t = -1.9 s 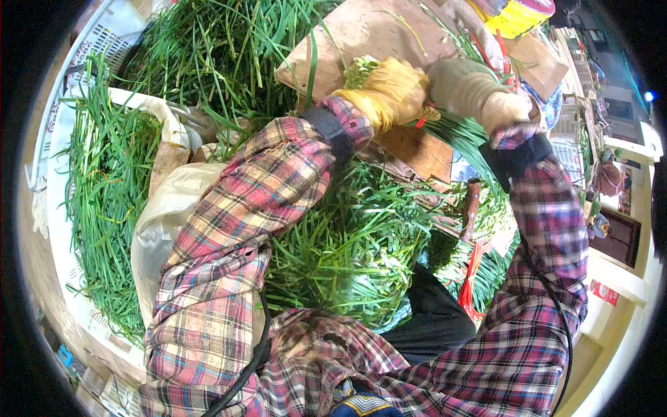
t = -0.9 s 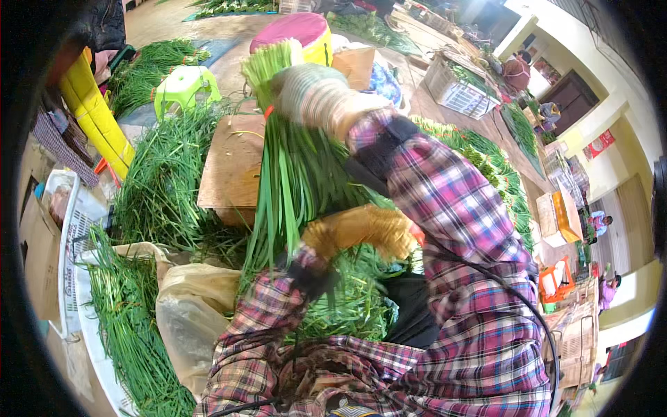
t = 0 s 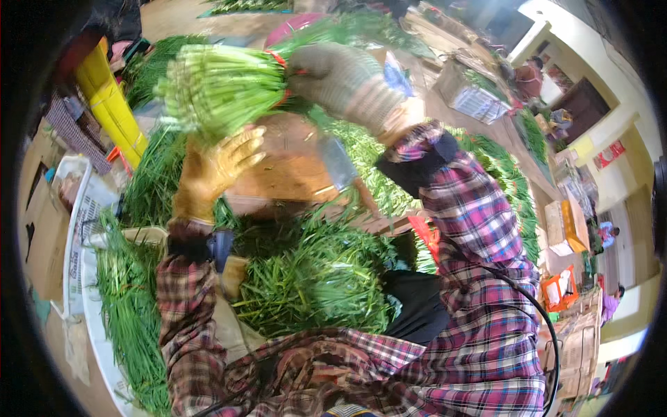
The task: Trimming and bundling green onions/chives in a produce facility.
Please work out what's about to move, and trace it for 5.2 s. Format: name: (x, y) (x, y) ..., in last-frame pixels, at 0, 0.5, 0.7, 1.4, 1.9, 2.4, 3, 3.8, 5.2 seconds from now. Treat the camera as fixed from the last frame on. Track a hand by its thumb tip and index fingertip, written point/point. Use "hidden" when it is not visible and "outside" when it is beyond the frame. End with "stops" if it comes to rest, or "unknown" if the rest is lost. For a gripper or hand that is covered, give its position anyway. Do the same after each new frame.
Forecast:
chive bundle with red tie: (283, 73) (238, 167) (257, 172) (256, 163) (252, 169) (257, 170) (262, 168) (253, 168) (275, 168)
cleaver with wooden handle: (342, 170) (342, 170) (342, 170) (342, 171) (335, 182) (328, 184) (326, 168) (324, 171) (341, 174)
left hand: (174, 139)/(215, 125) (261, 175)/(272, 173) (277, 187)/(283, 205) (300, 191)/(304, 150) (304, 190)/(302, 158) (306, 187)/(302, 162) (298, 170)/(300, 161) (301, 188)/(300, 163) (300, 183)/(304, 142)
right hand: (267, 86)/(270, 75) (273, 172)/(271, 168) (287, 174)/(281, 166) (356, 189)/(355, 178) (337, 211)/(344, 199) (330, 214)/(338, 207) (318, 192)/(324, 187) (327, 194)/(330, 187) (354, 179)/(348, 182)

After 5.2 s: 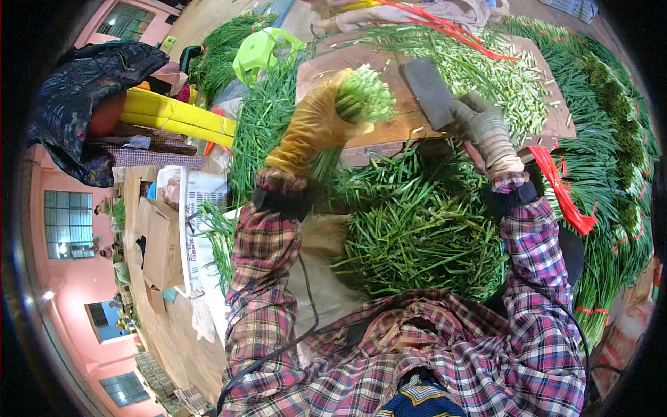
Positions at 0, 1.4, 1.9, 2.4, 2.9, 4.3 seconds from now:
chive bundle with red tie: (342, 117) (651, 204) (616, 107) (572, 104) hidden hidden
left hand: (377, 126)/(367, 77) (477, 220)/(491, 196) (451, 214)/(457, 193) (424, 201)/(430, 182) (355, 218)/(355, 192) (237, 225)/(219, 231)
right hand: (450, 107)/(445, 111) (653, 216)/(647, 206) (618, 102)/(611, 106) (572, 105)/(569, 107) (579, 98)/(577, 97) (273, 215)/(269, 203)

